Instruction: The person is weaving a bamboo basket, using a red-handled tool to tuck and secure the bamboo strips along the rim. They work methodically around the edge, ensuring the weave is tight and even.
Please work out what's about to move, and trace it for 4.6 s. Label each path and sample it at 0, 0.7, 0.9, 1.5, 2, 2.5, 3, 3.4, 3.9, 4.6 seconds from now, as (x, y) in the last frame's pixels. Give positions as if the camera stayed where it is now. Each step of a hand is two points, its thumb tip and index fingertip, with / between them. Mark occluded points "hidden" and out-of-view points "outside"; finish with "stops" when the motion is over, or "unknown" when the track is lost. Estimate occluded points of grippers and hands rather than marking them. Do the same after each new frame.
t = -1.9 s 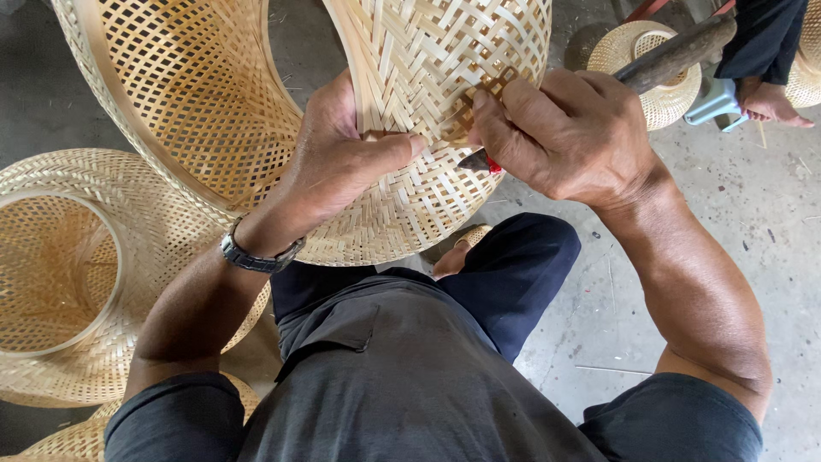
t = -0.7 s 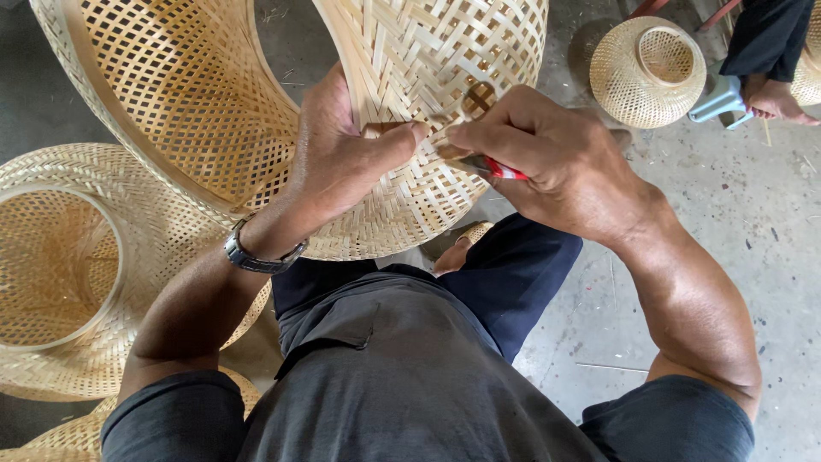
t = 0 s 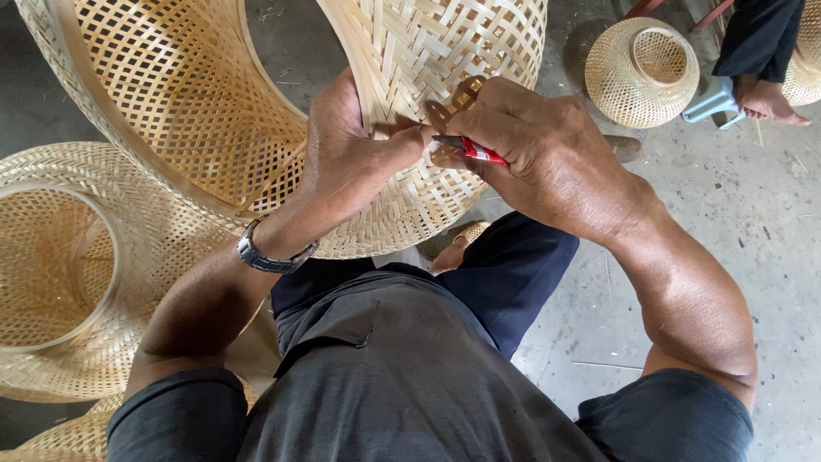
large woven bamboo basket: (367, 81) (361, 85) (365, 86) (369, 84) (366, 83) (372, 82) (371, 82) (349, 84) (351, 85) (356, 89)
knife with red-wrapped wooden handle: (513, 151) (508, 161) (541, 135) (574, 109) (566, 111) (531, 170) (523, 184) (496, 228) (539, 167) (549, 124)
left hand: (423, 121)/(413, 73) (415, 127)/(406, 73) (419, 131)/(410, 85) (420, 131)/(420, 89) (416, 129)/(414, 86) (420, 128)/(414, 76) (429, 130)/(419, 91) (404, 133)/(402, 104) (407, 137)/(406, 105) (409, 140)/(405, 104)
right hand: (452, 169)/(444, 134) (454, 163)/(443, 137) (482, 135)/(467, 120) (477, 120)/(462, 116) (469, 132)/(466, 119) (466, 180)/(446, 150) (459, 188)/(449, 162) (420, 236)/(430, 173) (462, 150)/(477, 130) (453, 146)/(473, 131)

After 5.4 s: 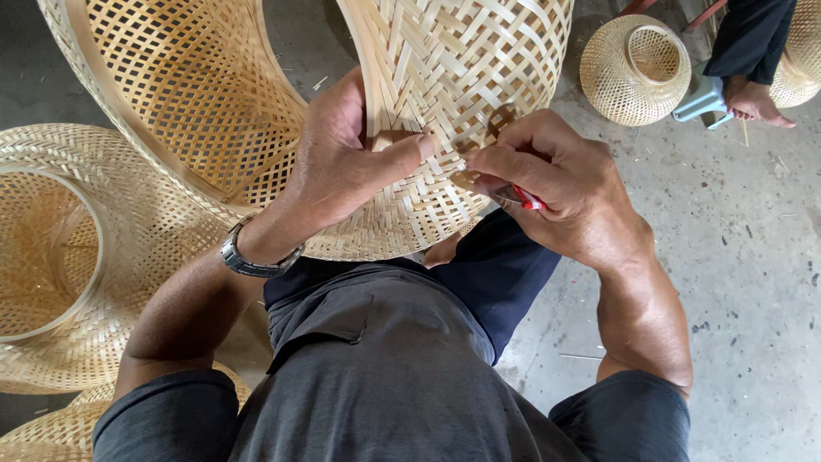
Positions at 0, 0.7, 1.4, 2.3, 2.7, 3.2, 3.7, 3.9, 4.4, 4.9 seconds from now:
large woven bamboo basket: (377, 82) (377, 82) (378, 82) (385, 86) (385, 88) (390, 85) (382, 75) (361, 63) (324, 44) (306, 43)
knife with red-wrapped wooden handle: (545, 200) (530, 172) (521, 174) (597, 135) (599, 136) (579, 149) (566, 170) (546, 223) (477, 235) (457, 237)
left hand: (425, 135)/(419, 99) (433, 129)/(422, 93) (426, 140)/(417, 82) (429, 141)/(425, 96) (429, 145)/(425, 93) (420, 145)/(429, 98) (428, 132)/(419, 76) (415, 113)/(399, 56) (401, 117)/(369, 55) (388, 102)/(356, 46)
right hand: (478, 194)/(475, 163) (461, 183)/(461, 152) (453, 180)/(455, 149) (498, 157)/(507, 136) (479, 140)/(501, 137) (486, 164)/(509, 137) (482, 144)/(509, 119) (485, 182)/(500, 167) (415, 244)/(453, 143) (401, 249)/(442, 144)

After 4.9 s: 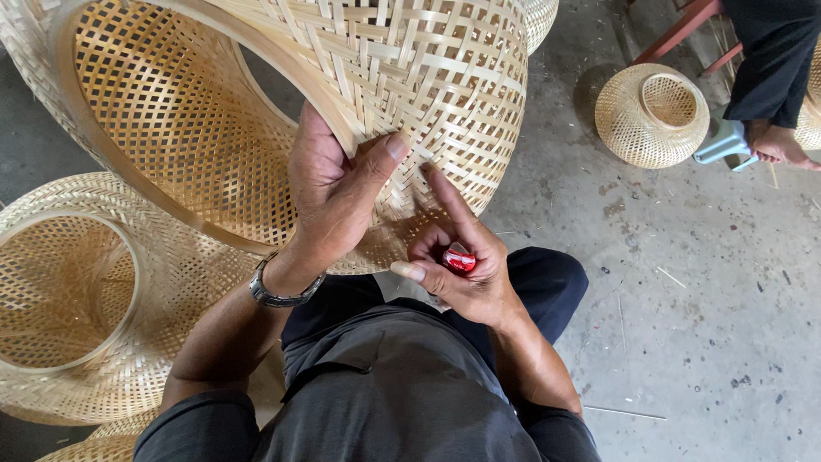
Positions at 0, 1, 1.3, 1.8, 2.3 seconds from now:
knife with red-wrapped wooden handle: (458, 261) (443, 261) (462, 264) (480, 252) (479, 254)
left hand: (393, 141)/(366, 95) (403, 153)/(364, 93) (404, 152)/(364, 91) (408, 159)/(368, 99) (407, 162)/(374, 98)
right hand: (407, 271)/(443, 176) (391, 278)/(442, 163) (420, 267)/(471, 161) (437, 257)/(492, 133) (439, 268)/(482, 142)

